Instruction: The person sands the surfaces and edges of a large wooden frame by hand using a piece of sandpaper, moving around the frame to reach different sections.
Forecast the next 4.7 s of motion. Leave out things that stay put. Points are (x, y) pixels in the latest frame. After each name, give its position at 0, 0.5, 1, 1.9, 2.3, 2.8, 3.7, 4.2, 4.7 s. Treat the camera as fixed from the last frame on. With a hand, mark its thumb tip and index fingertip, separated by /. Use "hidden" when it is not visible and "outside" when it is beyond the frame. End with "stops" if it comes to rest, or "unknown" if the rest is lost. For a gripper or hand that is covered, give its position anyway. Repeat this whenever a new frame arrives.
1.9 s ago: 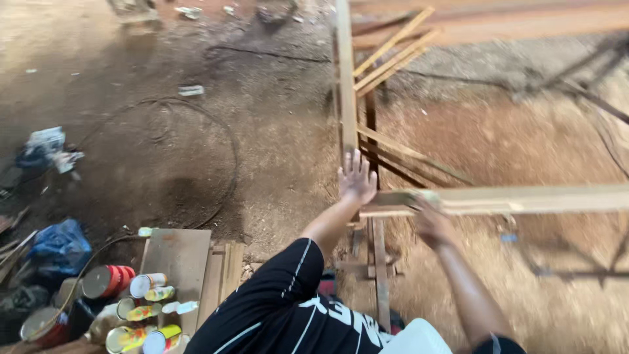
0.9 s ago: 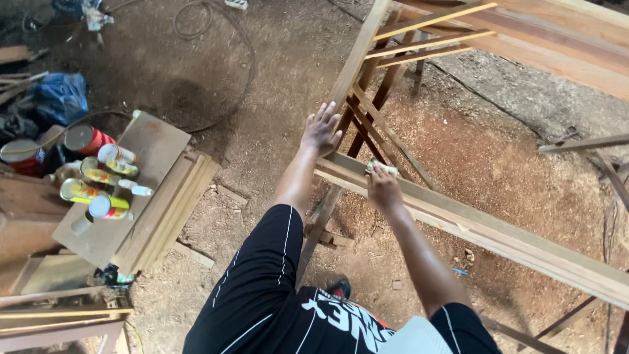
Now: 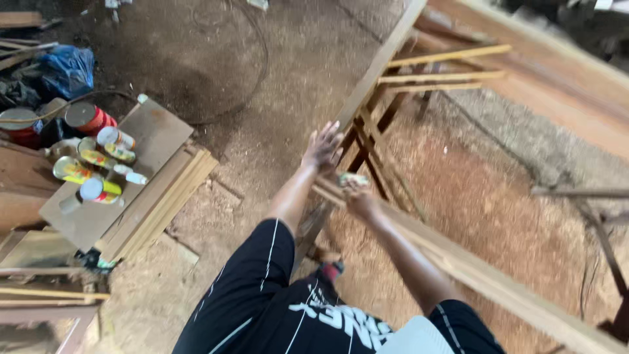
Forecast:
green and white sandpaper: (353, 181) (353, 187) (360, 183) (373, 169) (352, 161) (361, 163) (389, 175) (396, 186) (398, 186)
left hand: (339, 153)/(341, 136) (340, 155)/(342, 142) (336, 150)/(333, 140) (330, 173)/(316, 169) (334, 179)/(316, 173) (361, 189)/(347, 176) (373, 193)/(342, 173) (360, 187)/(336, 174) (364, 195)/(338, 177)
right hand: (346, 195)/(345, 184) (344, 202)/(341, 188) (358, 200)/(350, 188) (367, 190)/(361, 179) (353, 183)/(348, 170) (358, 180)/(355, 166) (388, 192)/(377, 183) (394, 199)/(383, 187) (397, 201)/(385, 191)

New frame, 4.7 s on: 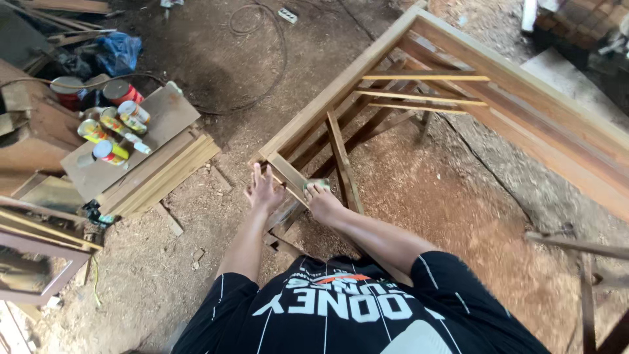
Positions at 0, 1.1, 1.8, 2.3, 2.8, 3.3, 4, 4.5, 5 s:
green and white sandpaper: (317, 186) (324, 195) (320, 189) (336, 196) (343, 199) (343, 202) (324, 189) (327, 198) (337, 206)
left hand: (284, 186)/(266, 164) (270, 199)/(265, 165) (283, 188)/(284, 176) (299, 179)/(301, 173) (302, 170)/(291, 156) (308, 182)/(297, 163) (306, 182)/(289, 155) (308, 187)/(287, 160) (307, 190)/(285, 162)
right hand: (311, 199)/(306, 188) (319, 206)/(311, 194) (311, 205)/(315, 193) (328, 215)/(323, 195) (336, 210)/(330, 196) (335, 216)/(333, 201) (325, 206)/(316, 189) (322, 216)/(319, 202) (333, 220)/(328, 210)

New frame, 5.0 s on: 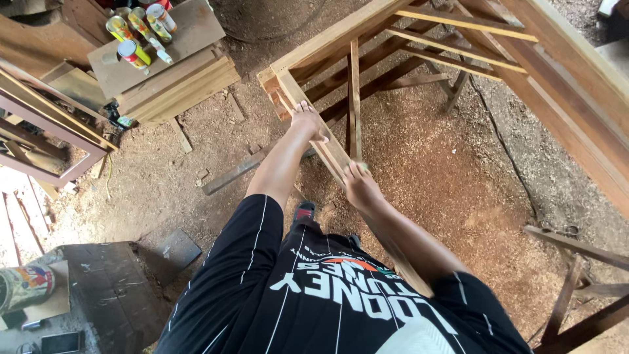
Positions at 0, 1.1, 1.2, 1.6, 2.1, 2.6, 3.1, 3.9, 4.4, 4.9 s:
green and white sandpaper: (357, 168) (361, 160) (360, 166) (352, 166) (356, 167) (354, 164) (352, 180) (339, 163) (337, 162) (354, 181)
left hand: (328, 145)/(311, 111) (327, 133)/(313, 117) (328, 135)/(312, 114) (331, 135)/(315, 100) (332, 134)/(317, 101) (332, 132)/(316, 98) (324, 142)/(313, 113) (325, 157)/(302, 110) stops
right hand: (349, 182)/(347, 171) (354, 171)/(354, 168) (359, 173)/(357, 169) (351, 189)/(352, 170) (358, 185)/(356, 176) (354, 179)/(353, 173) (355, 199)/(353, 189) (339, 183)/(337, 174) (335, 181)/(334, 176) (348, 203)/(351, 199)

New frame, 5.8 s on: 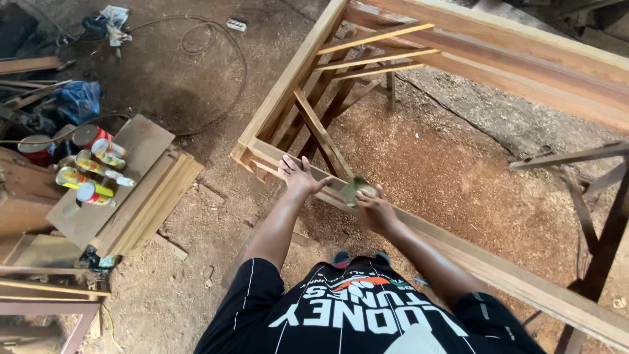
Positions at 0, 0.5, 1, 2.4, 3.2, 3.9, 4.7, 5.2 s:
green and white sandpaper: (358, 192) (355, 184) (377, 191) (441, 228) (464, 233) (441, 226) (427, 222) (423, 221)
left hand: (332, 180)/(304, 155) (333, 173)/(305, 153) (362, 180)/(342, 168) (393, 200)/(369, 183) (410, 188)/(402, 194) (407, 191)/(399, 195) (404, 192)/(395, 196) (407, 195)/(401, 198)
right hand: (363, 211)/(360, 202) (357, 202)/(355, 194) (379, 205)/(379, 198) (448, 245)/(441, 235) (469, 253)/(463, 245) (450, 245)/(442, 239) (438, 244)/(431, 237) (432, 242)/(424, 233)

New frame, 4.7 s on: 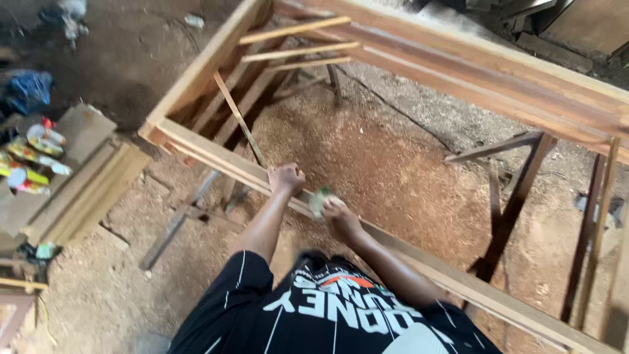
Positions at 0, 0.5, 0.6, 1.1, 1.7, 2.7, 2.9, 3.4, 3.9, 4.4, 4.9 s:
green and white sandpaper: (323, 203) (320, 201) (317, 199) (317, 196) (322, 196) (393, 248) (371, 232) (408, 254) (397, 249) (394, 243) (399, 236)
left hand: (301, 174)/(296, 179) (303, 177)/(301, 180) (303, 176)/(300, 178) (303, 176)/(299, 178) (303, 172)/(299, 177) (340, 195)/(338, 196) (342, 196)/(337, 196) (340, 197)/(336, 202) (340, 201)/(336, 203) (339, 199)/(334, 204) (347, 195)/(346, 199)
right hand: (332, 222)/(328, 216) (326, 221)/(321, 212) (324, 218)/(319, 212) (318, 215)/(314, 207) (326, 215)/(322, 206) (389, 263)/(386, 252) (373, 246)/(368, 239) (410, 270)/(403, 260) (399, 268)/(393, 259) (392, 261)/(391, 264) (383, 249)/(382, 240)

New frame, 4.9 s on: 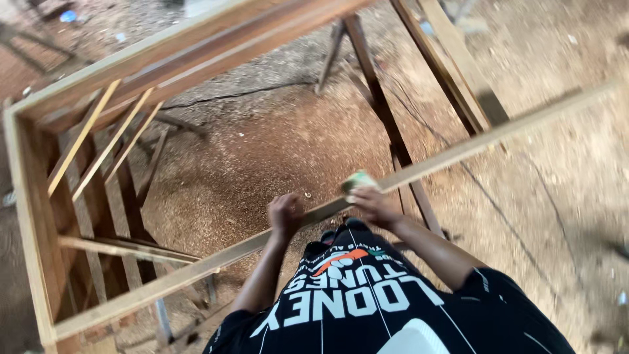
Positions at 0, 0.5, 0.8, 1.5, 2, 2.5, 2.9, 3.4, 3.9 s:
green and white sandpaper: (360, 185) (368, 183) (357, 190) (352, 183) (366, 163) (386, 139) (403, 127) (414, 118) (421, 111)
left hand: (295, 199)/(298, 202) (312, 212)/(311, 206) (308, 215)/(307, 209) (314, 203)/(313, 200) (324, 179)/(319, 181) (318, 164)/(312, 168) (321, 160)/(315, 165) (320, 159)/(315, 163) (321, 154)/(316, 160)
right hand: (360, 205)/(353, 200) (357, 198)/(356, 194) (348, 207)/(350, 199) (360, 200)/(345, 196) (372, 177)/(365, 171) (388, 148)/(379, 150) (394, 134)/(389, 136) (413, 120)/(412, 117) (431, 115)/(419, 119)

